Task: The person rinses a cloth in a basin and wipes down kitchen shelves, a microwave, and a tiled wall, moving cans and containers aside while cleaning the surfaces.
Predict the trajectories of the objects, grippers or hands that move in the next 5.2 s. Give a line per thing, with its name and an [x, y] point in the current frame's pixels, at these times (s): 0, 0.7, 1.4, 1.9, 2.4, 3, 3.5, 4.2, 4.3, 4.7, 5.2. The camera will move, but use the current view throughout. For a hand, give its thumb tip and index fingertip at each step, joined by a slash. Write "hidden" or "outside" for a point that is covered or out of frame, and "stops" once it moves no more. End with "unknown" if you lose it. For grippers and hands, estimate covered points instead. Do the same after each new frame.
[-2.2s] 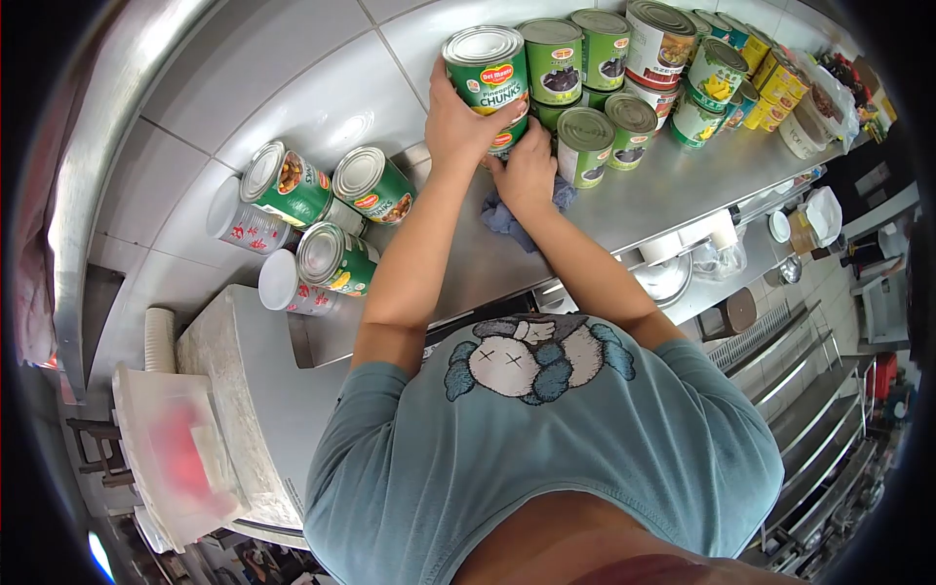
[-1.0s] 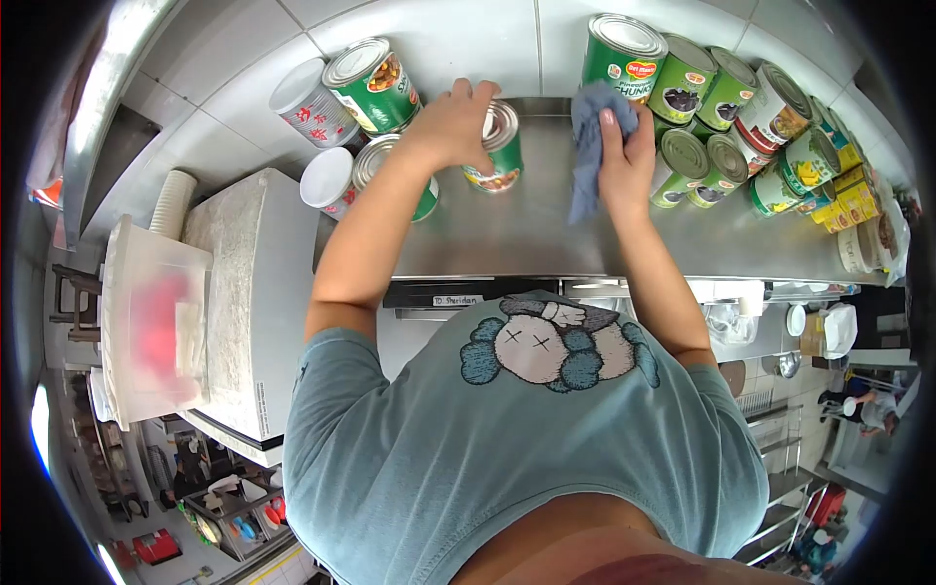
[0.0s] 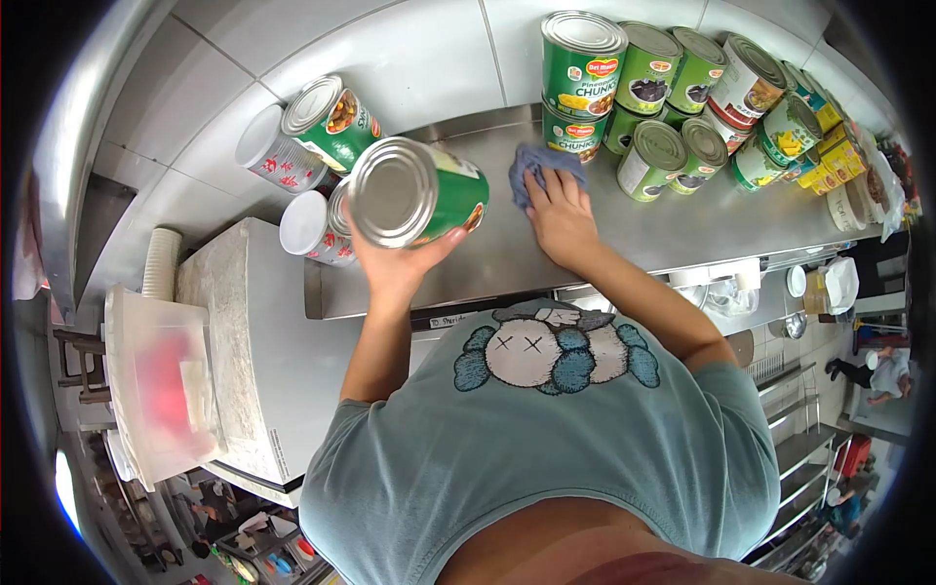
blue-grey cloth: [538, 168] [428, 144] [423, 151] [440, 187] [427, 193] [505, 263] [728, 407] [758, 345] [759, 336] [755, 320] [755, 316]
green Del Monte pineapple can: [417, 193] [346, 279] [347, 269] [348, 282] [353, 276] [386, 234] [485, 158] [514, 134] stops
green Del Monte pineapple can: [333, 124] [333, 124] [333, 124] [333, 124] [333, 124] [333, 124] [333, 124] [333, 124] [333, 124] [349, 114] [484, 232]
left hand: [464, 230]/[381, 170] [390, 308]/[311, 267] [389, 301]/[316, 255] [389, 313]/[323, 270] [390, 306]/[329, 263] [418, 275]/[362, 211] [512, 199]/[465, 131] [418, 126]/[340, 69] [342, 96]/[268, 68] [375, 138]/[334, 58] [463, 232]/[508, 164]
right hand: [530, 214]/[537, 172] [432, 169]/[420, 151] [421, 170]/[406, 148] [438, 181]/[412, 180] [443, 202]/[414, 190] [525, 274]/[506, 275] [734, 397]/[730, 388] [770, 339]/[769, 330] [774, 333]/[771, 324] [766, 322]/[770, 308] [769, 316]/[770, 301]

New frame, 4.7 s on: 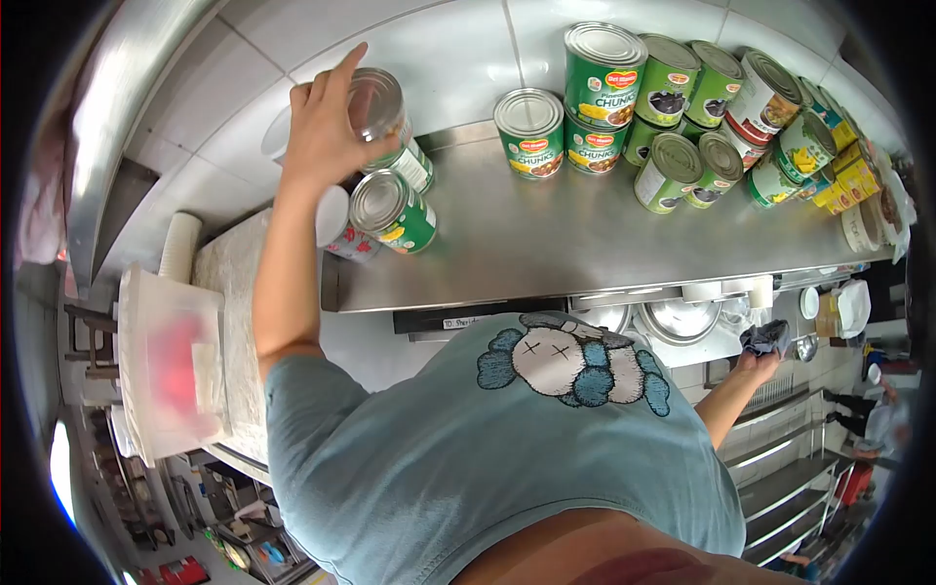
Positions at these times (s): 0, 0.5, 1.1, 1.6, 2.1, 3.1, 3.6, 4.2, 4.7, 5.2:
blue-grey cloth: [765, 338] [765, 333] [756, 334] [762, 321] [770, 321] [765, 305] [765, 312] [764, 331] [767, 348] [766, 325]
green Del Monte pineapple can: [376, 113] [501, 234] [484, 220] [509, 77] [518, 77] [524, 82] stops
green Del Monte pineapple can: [393, 212] [393, 212] [393, 212] [393, 212] [393, 212] [412, 212] [465, 208] [590, 198] [614, 175] [616, 181]
left hand: [400, 137]/[363, 58] [480, 234]/[527, 169] [470, 229]/[520, 209] [532, 135]/[466, 54] [562, 129]/[481, 83] [422, 241]/[408, 167] [485, 230]/[531, 201] [587, 257]/[570, 182] [628, 220]/[583, 162] [391, 178]/[423, 148]
right hand: [776, 340]/[781, 326] [779, 334]/[781, 319] [766, 336]/[771, 321] [773, 325]/[777, 309] [778, 325]/[781, 308] [774, 310]/[777, 292] [774, 314]/[776, 299] [772, 334]/[779, 320] [773, 350]/[781, 340] [776, 329]/[777, 315]

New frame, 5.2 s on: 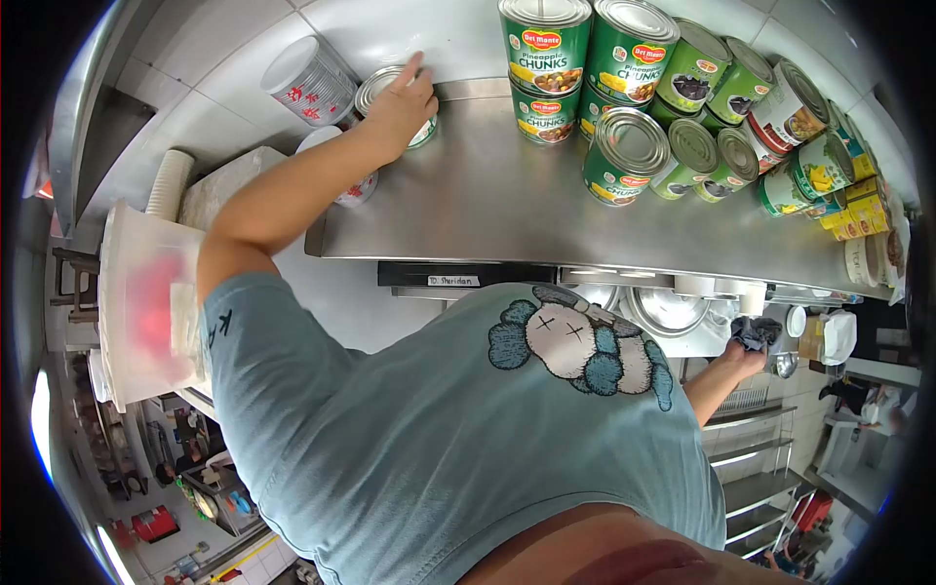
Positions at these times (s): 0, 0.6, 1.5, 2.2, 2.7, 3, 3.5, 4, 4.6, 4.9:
blue-grey cloth: [755, 332] [752, 331] [752, 341] [763, 325] [782, 261] [748, 237] stops
green Del Monte pineapple can: [401, 107] [503, 148] [544, 149] [525, 141] [554, 142] [562, 146] stops
silver can with white lid: [339, 167] [339, 167] [339, 167] [339, 167] [339, 167] [339, 167] [422, 174] [493, 176] stops
silver can with white lid: [309, 82] [309, 82] [309, 82] [309, 82] [309, 82] [309, 82] [309, 82] [307, 82] [304, 86] [377, 154]
left hand: [392, 123]/[429, 96] [501, 199]/[494, 114] [543, 195]/[592, 175] [545, 182]/[492, 116] [577, 193]/[512, 123] [464, 154]/[385, 98] [446, 203]/[373, 124] [350, 106]/[258, 119] [345, 106]/[267, 116] [410, 209]/[388, 150]
right hand: [764, 338]/[767, 324] [762, 337]/[766, 323] [759, 346]/[766, 334] [770, 331]/[779, 318] [791, 272]/[797, 248] [755, 240]/[769, 228] [754, 233]/[765, 218] stops

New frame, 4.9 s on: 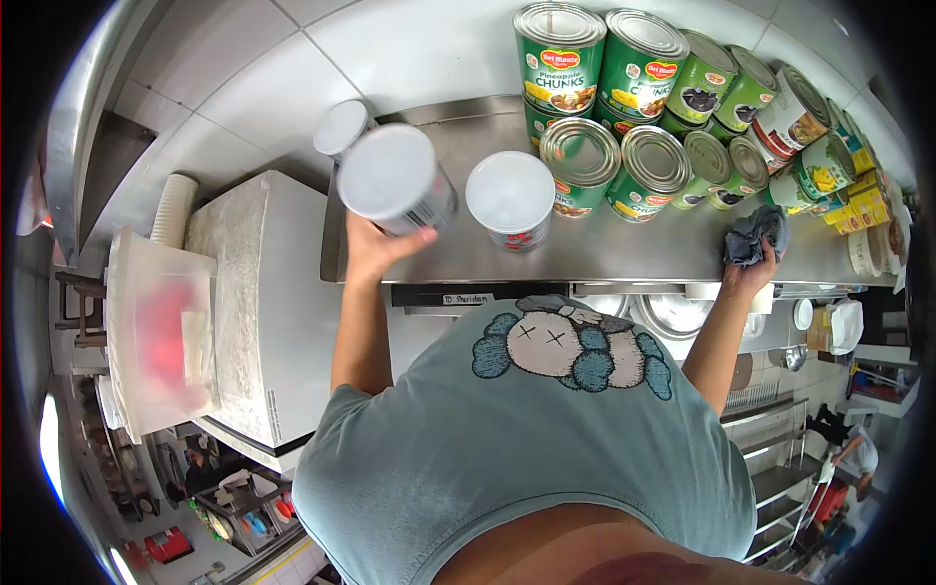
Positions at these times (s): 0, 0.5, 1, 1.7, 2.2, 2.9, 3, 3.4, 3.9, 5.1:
blue-grey cloth: [756, 235] [756, 237] [754, 236] [756, 243] [756, 166] [499, 110] [509, 127] [452, 126] [472, 137] [365, 147]
silver can with white lid: [396, 180] [436, 229] stops
silver can with white lid: [345, 132] [345, 132] [363, 112] [627, 238] stops
left hand: [434, 236]/[408, 175] [368, 212]/[324, 157] [397, 137]/[315, 59] [634, 285]/[671, 221] [676, 270]/[717, 135] [480, 122]/[507, 93] [489, 138]/[513, 119] [444, 138]/[458, 123] [466, 154]/[482, 133] [356, 153]/[352, 151]
right hand: [762, 237]/[776, 224] [761, 239]/[774, 223] [761, 239]/[778, 225] [762, 245]/[780, 234] [763, 169]/[770, 134] [773, 267]/[791, 267] [758, 290]/[781, 308] [756, 263]/[739, 249] stops

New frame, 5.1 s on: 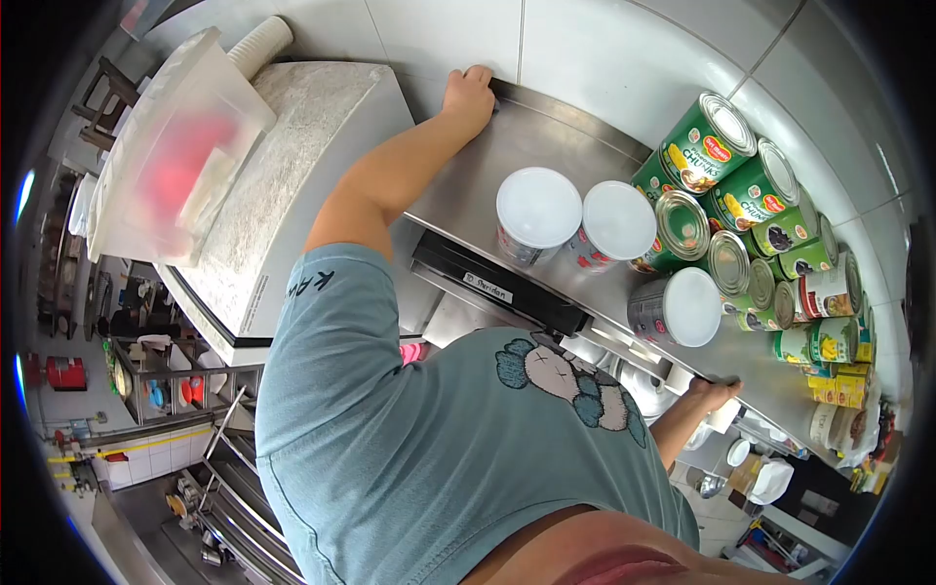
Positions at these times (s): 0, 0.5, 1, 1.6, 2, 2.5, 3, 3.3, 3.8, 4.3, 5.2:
blue-grey cloth: [490, 102] [492, 105] [487, 111] [481, 117] [415, 202] [361, 359] [364, 388] [375, 350] [413, 379] [520, 411] [585, 403]
left hand: [479, 103]/[475, 98] [482, 106]/[477, 101] [481, 109]/[476, 104] [469, 112]/[465, 109] [403, 205]/[403, 200] [346, 346]/[358, 342] [349, 375]/[355, 367] [366, 331]/[379, 329] [414, 362]/[428, 365] [532, 403]/[531, 409] [572, 399]/[579, 393]
right hand: [742, 381]/[737, 367] [742, 381]/[738, 364] [742, 380]/[737, 363] [742, 378]/[736, 365] [743, 379]/[735, 364] [756, 366]/[747, 356] [767, 366]/[760, 354] [763, 365]/[759, 353] [758, 361]/[757, 346] [671, 434]/[675, 417] [531, 477]/[530, 476]

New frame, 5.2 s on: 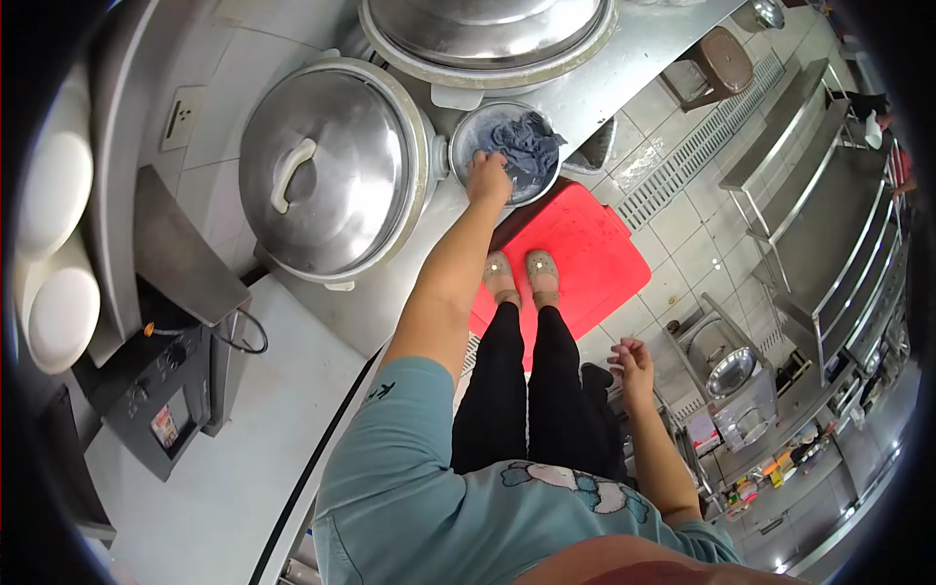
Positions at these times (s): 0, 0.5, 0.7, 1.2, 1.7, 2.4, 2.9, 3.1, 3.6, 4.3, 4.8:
blue-grey cloth: [524, 145] [523, 143] [513, 142] [513, 140] [510, 149] [518, 170] [518, 164] [513, 163] [509, 175] [315, 541] outside
left hand: [502, 173]/[497, 153] [496, 160]/[502, 149] [489, 150]/[480, 139] [503, 170]/[506, 152] [487, 155]/[491, 148] [507, 149]/[507, 148] [534, 181]/[535, 174] [532, 182]/[526, 175] [518, 190]/[499, 167] [316, 566]/[233, 506] unknown
right hand: [622, 347]/[622, 343] [578, 282]/[579, 275] [582, 287]/[582, 281] [576, 270]/[578, 264] [516, 184]/[525, 168] [523, 143]/[523, 139] [497, 136]/[495, 141] [493, 130]/[498, 144] [510, 139]/[513, 151] [262, 510]/[256, 475] unknown

